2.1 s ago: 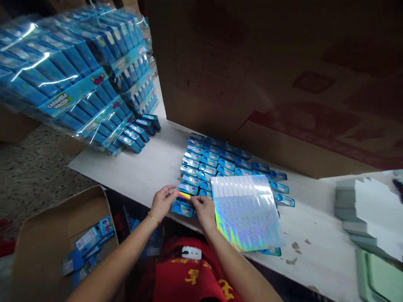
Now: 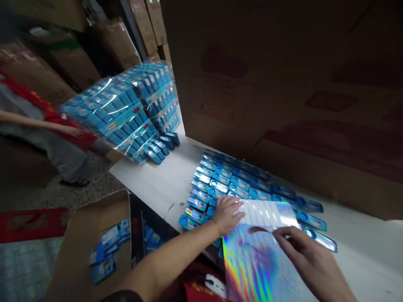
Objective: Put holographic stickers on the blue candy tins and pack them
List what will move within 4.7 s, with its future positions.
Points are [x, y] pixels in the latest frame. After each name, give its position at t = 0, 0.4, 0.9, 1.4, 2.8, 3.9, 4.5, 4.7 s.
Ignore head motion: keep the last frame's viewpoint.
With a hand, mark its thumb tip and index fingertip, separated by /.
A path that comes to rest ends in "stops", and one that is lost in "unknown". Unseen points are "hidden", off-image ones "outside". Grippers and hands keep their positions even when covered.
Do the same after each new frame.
holographic sticker sheet: [264, 252] [261, 246] [261, 246] [261, 246] [261, 246] [261, 246] [261, 246] [255, 245]
blue candy tin: [200, 185] [200, 185] [200, 185] [200, 185] [188, 180] [162, 168] stops
row of blue candy tins: [207, 165] [207, 165] [207, 165] [207, 165] [207, 165] [199, 158] [180, 154] [181, 158]
holographic sticker strip: [259, 230] [201, 237] [184, 227] [184, 219] hidden hidden hidden hidden
left hand: [242, 214]/[244, 204] [192, 227]/[195, 215] [178, 224]/[179, 213] [178, 215]/[179, 206] [188, 213]/[191, 200] [192, 175]/[192, 165] [188, 173]/[188, 164] [222, 208]/[223, 195]
right hand: [274, 236]/[274, 237] [208, 236]/[208, 241] [192, 226]/[191, 231] [191, 223]/[190, 226] [177, 193]/[188, 180] [191, 159]/[197, 151] [202, 159]/[202, 155] [275, 198]/[272, 192]

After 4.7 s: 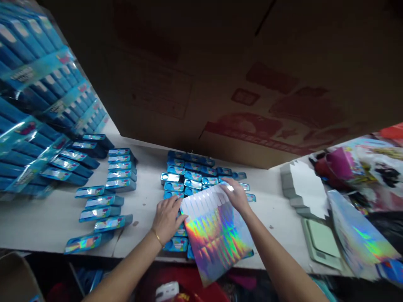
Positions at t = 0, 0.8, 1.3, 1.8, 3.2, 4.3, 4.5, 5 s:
holographic sticker sheet: [216, 231] [220, 216] [223, 229] [229, 231] [216, 204] [216, 204] [216, 204] [230, 214]
holographic sticker strip: hidden hidden hidden hidden [179, 165] [171, 154] hidden hidden
left hand: [183, 214]/[182, 200] [221, 210]/[215, 195] [218, 208]/[214, 193] [217, 207]/[216, 193] [174, 167]/[171, 163] [164, 155]/[165, 152] [166, 156]/[168, 154] [218, 183]/[215, 176]
right hand: [223, 185]/[220, 179] [232, 195]/[226, 188] [235, 190]/[231, 183] [245, 194]/[242, 193] [187, 162]/[187, 165] [180, 159]/[176, 155] [207, 159]/[202, 155] [227, 172]/[221, 170]

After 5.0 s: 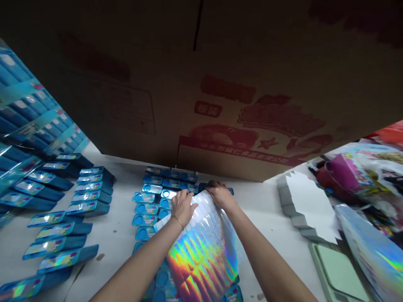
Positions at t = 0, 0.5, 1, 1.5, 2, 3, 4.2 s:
holographic sticker sheet: [201, 246] [205, 247] [203, 248] [203, 250] [201, 246] [200, 237] [200, 237]
holographic sticker strip: hidden hidden hidden hidden [207, 203] [139, 183] [148, 176]
left hand: [197, 203]/[194, 194] [198, 203]/[196, 195] [198, 204]/[196, 196] [199, 203]/[197, 196] [195, 203]/[194, 198] [132, 180]/[133, 181] [142, 179]/[144, 178]
right hand: [208, 190]/[203, 187] [214, 195]/[208, 189] [211, 195]/[206, 189] [213, 197]/[207, 191] [215, 203]/[217, 202] [144, 182]/[147, 185] [154, 181]/[155, 177]

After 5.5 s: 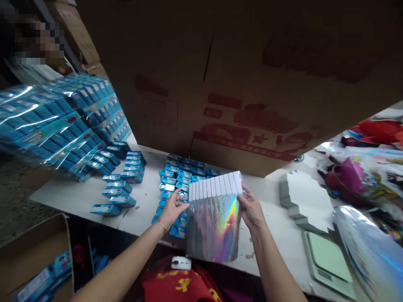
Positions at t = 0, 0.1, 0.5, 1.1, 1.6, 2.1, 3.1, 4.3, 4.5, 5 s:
holographic sticker sheet: [214, 218] [218, 226] [222, 226] [215, 219] [197, 223] [207, 228] [195, 205] [180, 209] stops
left hand: [188, 201]/[180, 188] [188, 200]/[183, 192] [195, 205]/[188, 184] [189, 202]/[191, 202] [175, 197]/[176, 198] [178, 203]/[178, 210] [172, 187]/[173, 189] [161, 166]/[160, 162] stops
right hand: [238, 195]/[241, 185] [243, 200]/[245, 188] [260, 211]/[267, 198] [251, 216]/[254, 204] [224, 215]/[219, 215] [231, 200]/[234, 206] [176, 195]/[172, 190] [170, 167]/[170, 169] [171, 165]/[171, 168] [175, 166]/[175, 166]

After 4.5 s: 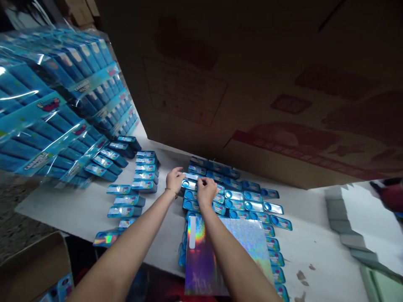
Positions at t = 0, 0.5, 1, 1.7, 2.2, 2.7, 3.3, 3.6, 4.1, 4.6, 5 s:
holographic sticker sheet: [227, 255] [227, 255] [228, 252] [223, 251] [223, 251] [223, 251] [223, 251] [228, 255] [224, 264] stops
holographic sticker strip: hidden hidden hidden [200, 198] [190, 178] [186, 183] [192, 185] hidden hidden hidden hidden
holographic sticker strip: hidden hidden hidden hidden hidden hidden hidden hidden [207, 217] [189, 195] [190, 194]
left hand: [186, 174]/[183, 167] [186, 174]/[184, 170] [200, 218]/[197, 228] [189, 198]/[192, 194] [185, 176]/[183, 171] [180, 181]/[178, 175] [192, 208]/[192, 197] [201, 219]/[201, 223] [196, 215]/[197, 209] [184, 194]/[183, 189] [184, 192]/[183, 188]
right hand: [202, 178]/[200, 181] [208, 180]/[206, 178] [205, 226]/[198, 216] [210, 197]/[210, 202] [199, 180]/[199, 183] [194, 183]/[194, 187] [212, 189]/[203, 182] [211, 225]/[204, 216] [217, 211]/[213, 215] [199, 196]/[197, 197] [200, 195]/[199, 195]

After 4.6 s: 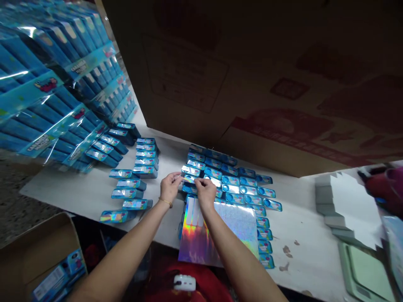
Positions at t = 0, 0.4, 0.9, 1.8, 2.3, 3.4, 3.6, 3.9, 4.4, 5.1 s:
holographic sticker sheet: [219, 232] [219, 232] [219, 232] [227, 245] [235, 246] [236, 231] [236, 231] [236, 231] [237, 236] [248, 237]
left hand: [183, 177]/[182, 173] [183, 176]/[182, 173] [187, 190]/[186, 184] [204, 218]/[203, 205] [207, 209]/[209, 208] [182, 188]/[179, 182] [181, 186]/[178, 180] [182, 186]/[181, 183] [213, 217]/[208, 210] [223, 206]/[218, 209]
right hand: [198, 179]/[196, 180] [198, 179]/[197, 179] [213, 191]/[206, 186] [210, 211]/[209, 208] [220, 216]/[214, 209] [199, 191]/[198, 194] [198, 188]/[196, 191] [196, 191]/[194, 189] [226, 203]/[219, 197] [241, 219]/[237, 218]

